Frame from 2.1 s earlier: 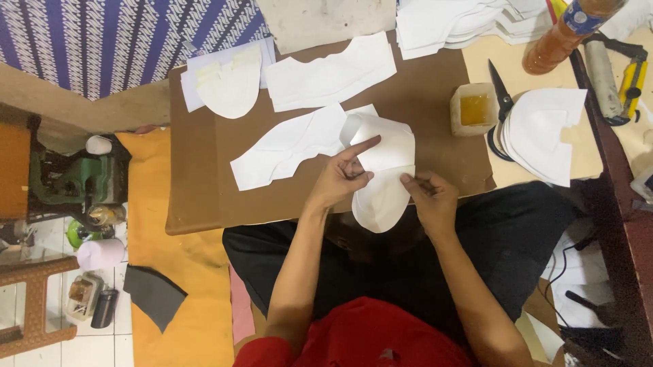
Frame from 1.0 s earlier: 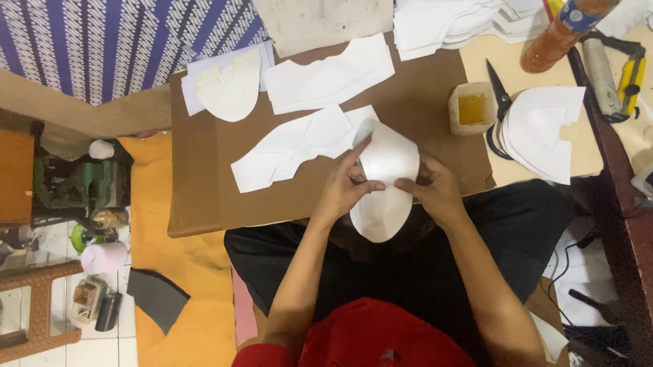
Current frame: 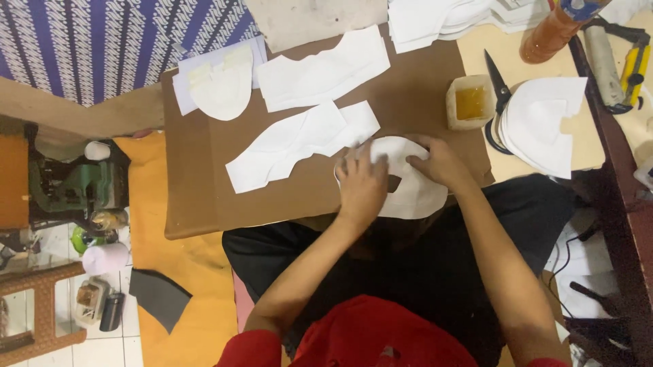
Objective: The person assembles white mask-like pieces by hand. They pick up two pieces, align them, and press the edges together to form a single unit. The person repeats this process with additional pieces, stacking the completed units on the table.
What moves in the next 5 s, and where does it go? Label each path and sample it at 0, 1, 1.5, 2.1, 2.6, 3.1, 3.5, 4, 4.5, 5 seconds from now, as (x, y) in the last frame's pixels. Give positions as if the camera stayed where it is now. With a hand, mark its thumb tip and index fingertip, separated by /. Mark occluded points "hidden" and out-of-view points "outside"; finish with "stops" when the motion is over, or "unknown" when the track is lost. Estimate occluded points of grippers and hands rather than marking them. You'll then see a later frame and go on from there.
white mask-like assembled piece: (400, 178) (392, 161) stops
left hand: (386, 166)/(385, 157) (402, 191)/(398, 167) (402, 192)/(399, 169) (411, 197)/(401, 174) (418, 196)/(403, 168) (421, 197)/(409, 166) (420, 201)/(407, 170) (418, 199)/(408, 169) (421, 201)/(409, 169) (415, 198)/(403, 176)
right hand: (406, 157)/(404, 138) (406, 163)/(411, 151) (406, 164)/(412, 150) (406, 162)/(413, 149) (408, 163)/(418, 146) (411, 164)/(417, 146) (411, 162)/(413, 141) (409, 165)/(409, 141) (418, 166)/(411, 132) (411, 160)/(408, 135)

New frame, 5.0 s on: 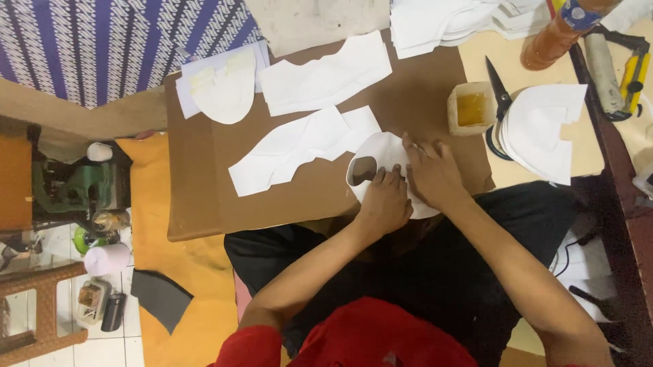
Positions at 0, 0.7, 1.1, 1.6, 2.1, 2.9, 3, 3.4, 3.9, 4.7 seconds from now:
white mask-like assembled piece: (389, 167) (395, 170) (380, 177) (373, 165) (374, 172) (382, 171) (382, 173) (383, 178) (380, 180) (396, 170)
left hand: (412, 203)/(400, 181) (406, 179)/(395, 174) (389, 165)/(386, 158) (353, 180)/(356, 159) (361, 192)/(359, 154) (364, 188)/(367, 163) (367, 190)/(368, 164) (367, 194)/(366, 161) (365, 209)/(365, 174) (358, 173)/(357, 181)
right hand: (408, 166)/(406, 140) (401, 148)/(405, 118) (381, 134)/(405, 79) (389, 165)/(390, 158) (380, 190)/(382, 168) (405, 175)/(397, 159) (402, 182)/(395, 163) (396, 200)/(394, 164) (387, 202)/(399, 175) (389, 185)/(401, 150)

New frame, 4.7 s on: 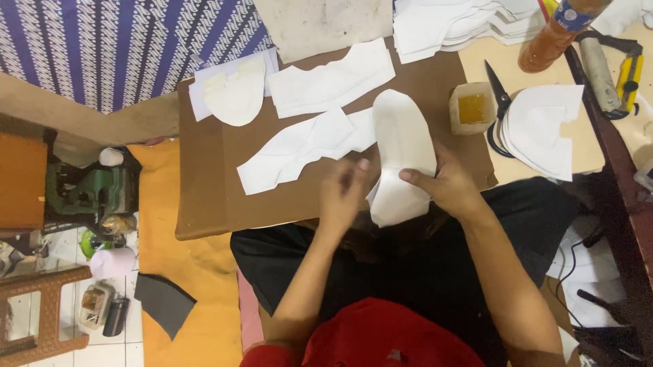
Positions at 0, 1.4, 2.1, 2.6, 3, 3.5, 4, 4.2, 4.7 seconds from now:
white mask-like assembled piece: (402, 159) (380, 156) (371, 154) (368, 156) (392, 159) (386, 174) (396, 173) (400, 173) (405, 167)
left hand: (366, 162)/(364, 172) (371, 171)/(367, 190) (380, 167)/(375, 171) (366, 169)/(361, 180) (362, 182)/(375, 181) (381, 183)/(376, 152) (384, 192)/(382, 153) (385, 190)/(383, 152) (382, 170)/(393, 156)
right hand: (396, 173)/(406, 141) (465, 159)/(533, 135) (383, 189)/(380, 155) (426, 157)/(436, 165) (400, 168)/(407, 168) (400, 179)/(401, 168) (411, 181)/(410, 172) (413, 182)/(413, 172) (434, 152)/(430, 145)

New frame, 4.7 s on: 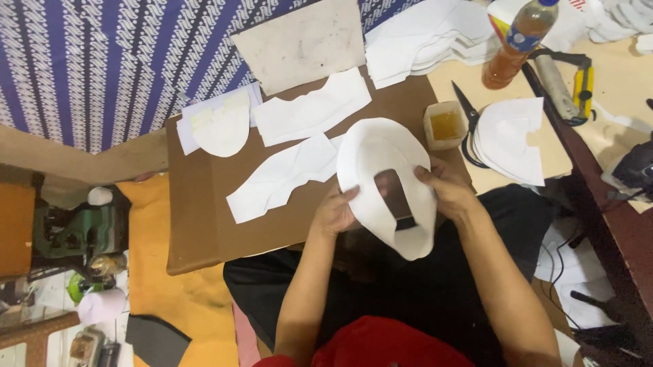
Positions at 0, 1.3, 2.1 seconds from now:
left hand: (363, 186)/(373, 172) (350, 194)/(362, 179) (375, 169)/(378, 159)

